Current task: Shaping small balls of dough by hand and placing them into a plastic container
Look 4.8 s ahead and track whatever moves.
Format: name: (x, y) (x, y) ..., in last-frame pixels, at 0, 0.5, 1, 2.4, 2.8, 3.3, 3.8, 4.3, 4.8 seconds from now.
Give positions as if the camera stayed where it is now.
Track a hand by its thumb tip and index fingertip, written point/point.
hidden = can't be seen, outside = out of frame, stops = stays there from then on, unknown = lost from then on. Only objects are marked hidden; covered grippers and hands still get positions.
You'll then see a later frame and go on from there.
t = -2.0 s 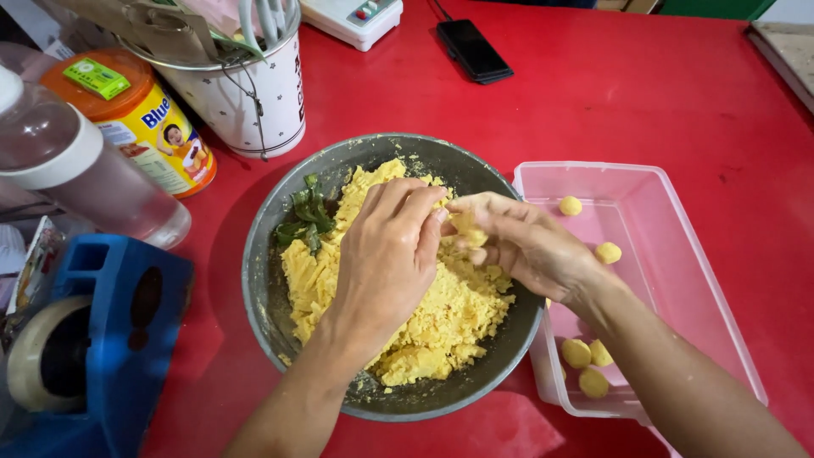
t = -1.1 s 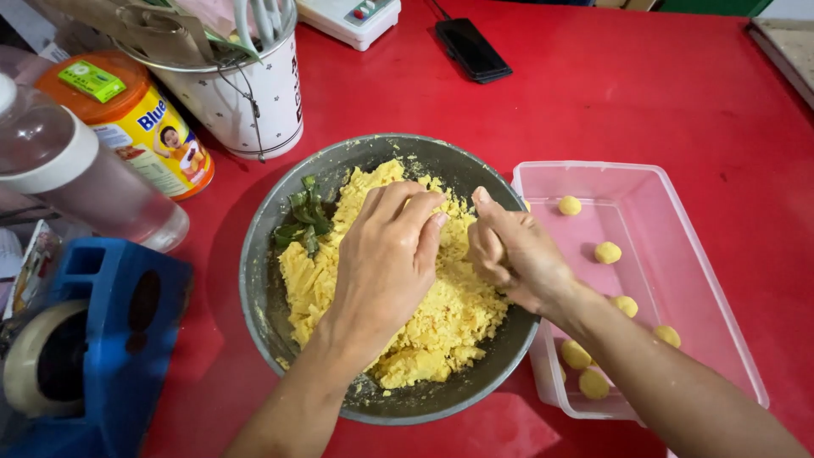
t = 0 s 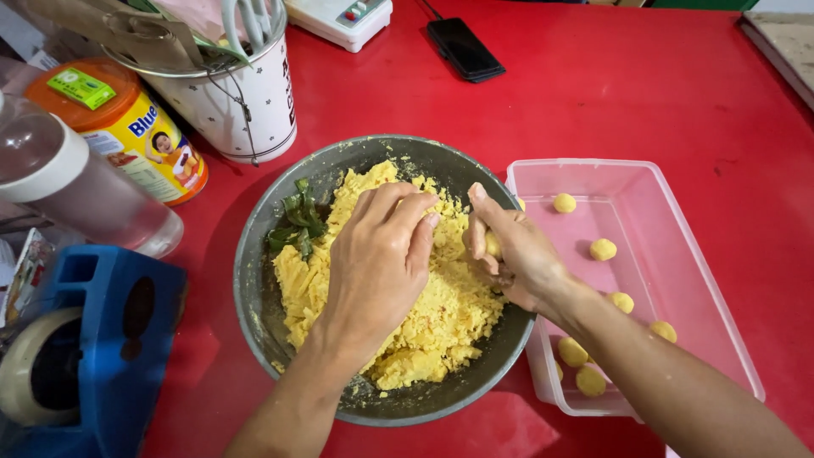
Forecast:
yellow dough ball: (492, 243) (491, 244) (491, 246) (454, 243) (457, 239) (460, 253) (462, 266) (450, 259) (483, 273)
right hand: (479, 185)/(471, 256) (456, 206)/(475, 262) (478, 188)/(467, 258) (432, 266)/(429, 255) (438, 240)/(430, 249) (437, 247)/(454, 284) (440, 238)/(443, 280) (439, 233)/(437, 252) (451, 208)/(471, 281)

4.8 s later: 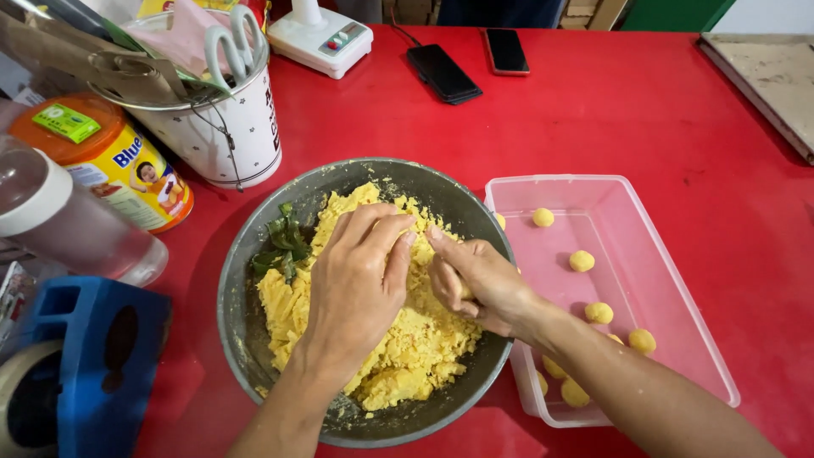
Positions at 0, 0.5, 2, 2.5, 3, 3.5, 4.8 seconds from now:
yellow dough ball: (463, 289) (461, 277) (463, 280) (454, 273) (457, 272) (447, 272) (452, 257)
right hand: (430, 227)/(452, 297) (428, 231)/(439, 288) (431, 235)/(417, 253) (434, 237)/(413, 261) (437, 229)/(423, 280) (443, 216)/(417, 279) (416, 255)/(421, 258)

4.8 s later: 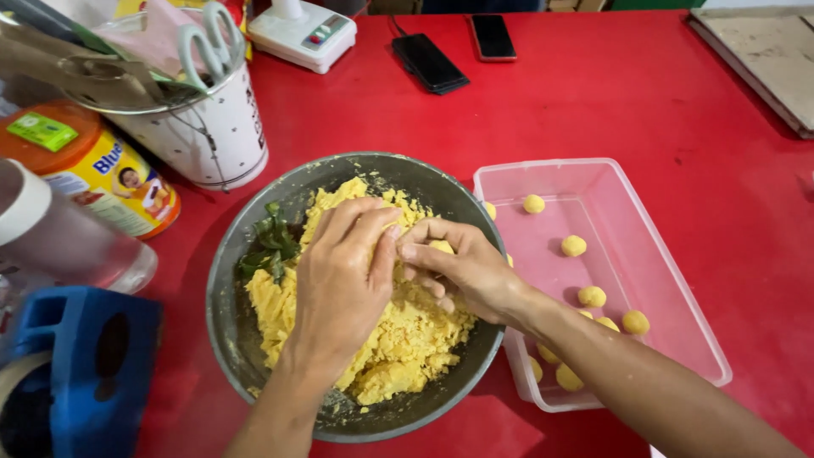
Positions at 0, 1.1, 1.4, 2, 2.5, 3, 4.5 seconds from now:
yellow dough ball: (439, 249) (409, 240) (412, 240) (404, 229) (451, 265) hidden hidden
left hand: (388, 229)/(398, 218) (411, 257)/(421, 224) (411, 256)/(423, 223) (402, 243)/(409, 214) (469, 295)/(461, 217) (426, 250)/(425, 219) (411, 236)/(416, 219)
right hand: (403, 249)/(408, 252) (419, 244)/(414, 227) (421, 243)/(419, 228) (424, 226)/(419, 231) (430, 219)/(418, 242) (417, 232)/(430, 258) (416, 225)/(426, 266)

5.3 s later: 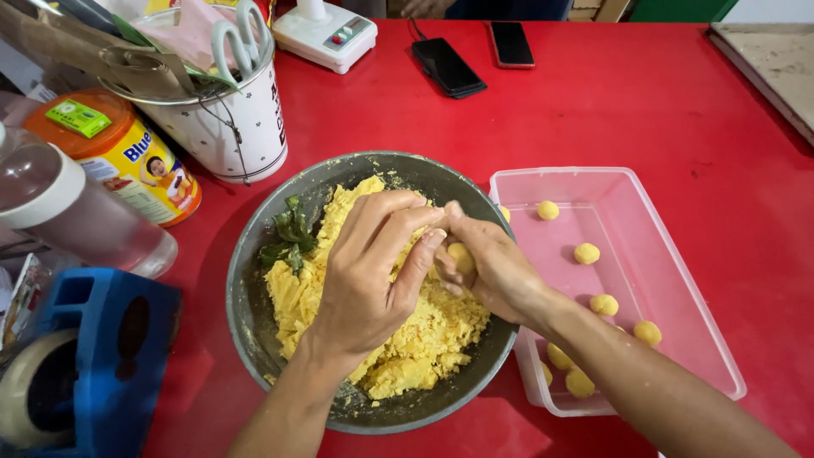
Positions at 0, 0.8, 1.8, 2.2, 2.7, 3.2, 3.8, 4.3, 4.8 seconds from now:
yellow dough ball: (460, 258) (468, 225) (525, 238) (525, 238) (525, 238) (523, 236) (499, 224) (431, 230) (433, 235)
left hand: (436, 233)/(442, 214) (441, 233)/(443, 216) (441, 226)/(443, 209) (439, 224)/(441, 211) (435, 226)/(437, 211) (438, 227)/(442, 214) (471, 261)/(466, 199) (441, 250)/(433, 215) (435, 255)/(436, 228)
right hand: (445, 203)/(450, 263) (480, 187)/(433, 208) (544, 208)/(543, 221) (537, 226)/(540, 226) (522, 241)/(512, 223) (506, 242)/(503, 230) (505, 231)/(490, 211) (443, 242)/(447, 213) (447, 242)/(449, 229)

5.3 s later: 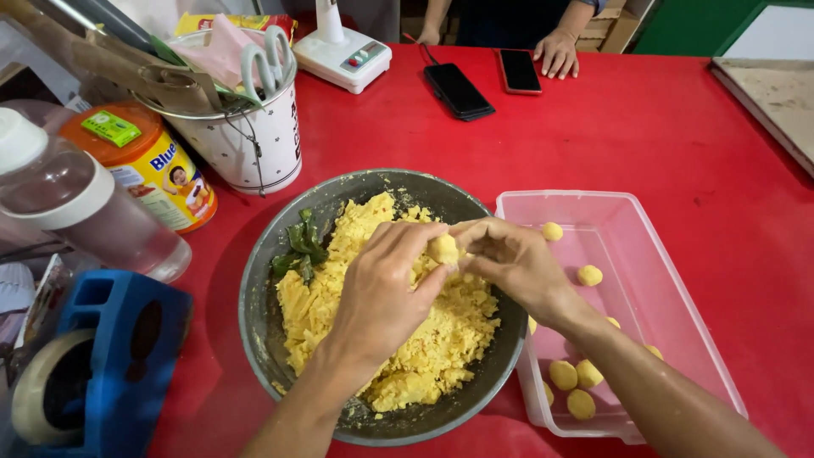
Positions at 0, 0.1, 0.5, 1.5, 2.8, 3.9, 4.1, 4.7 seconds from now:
yellow dough ball: (443, 248) (448, 251) (478, 273) hidden (483, 270) (478, 250) (468, 252) (459, 252)
left hand: (445, 265)/(445, 233) (451, 267)/(451, 234) (505, 310)/(485, 245) (445, 253)/(442, 241) (423, 241)/(416, 212) (423, 243)/(425, 225) stops
right hand: (448, 268)/(449, 249) (477, 225)/(458, 225) (471, 209)/(468, 275) (470, 204)/(492, 277) (455, 227)/(427, 239) (472, 205)/(456, 254) (472, 216)/(435, 238) (459, 216)/(429, 249)

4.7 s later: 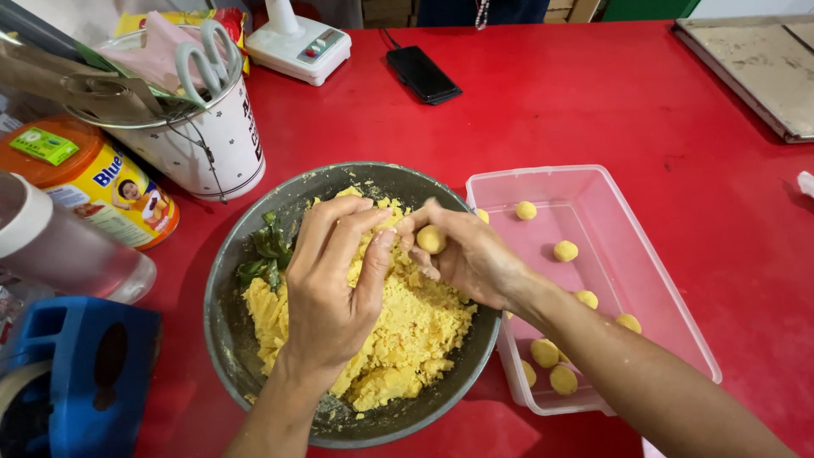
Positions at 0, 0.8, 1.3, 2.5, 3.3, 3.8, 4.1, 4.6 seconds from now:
yellow dough ball: (431, 238) (430, 253) (506, 213) stops
yellow dough ball: (565, 251) (565, 251) (565, 251) (565, 251) (565, 251) (565, 251) (565, 251) (562, 230)
left hand: (385, 231)/(387, 212) (391, 229)/(390, 212) (400, 226)/(400, 211) (403, 226)/(408, 210) stops
right hand: (427, 201)/(400, 237) (415, 235)/(399, 237) (510, 214)/(502, 188) (484, 217)/(492, 202) (528, 196)/(518, 184) (527, 196)/(527, 199) (543, 194)/(532, 187) (572, 235)/(570, 229)

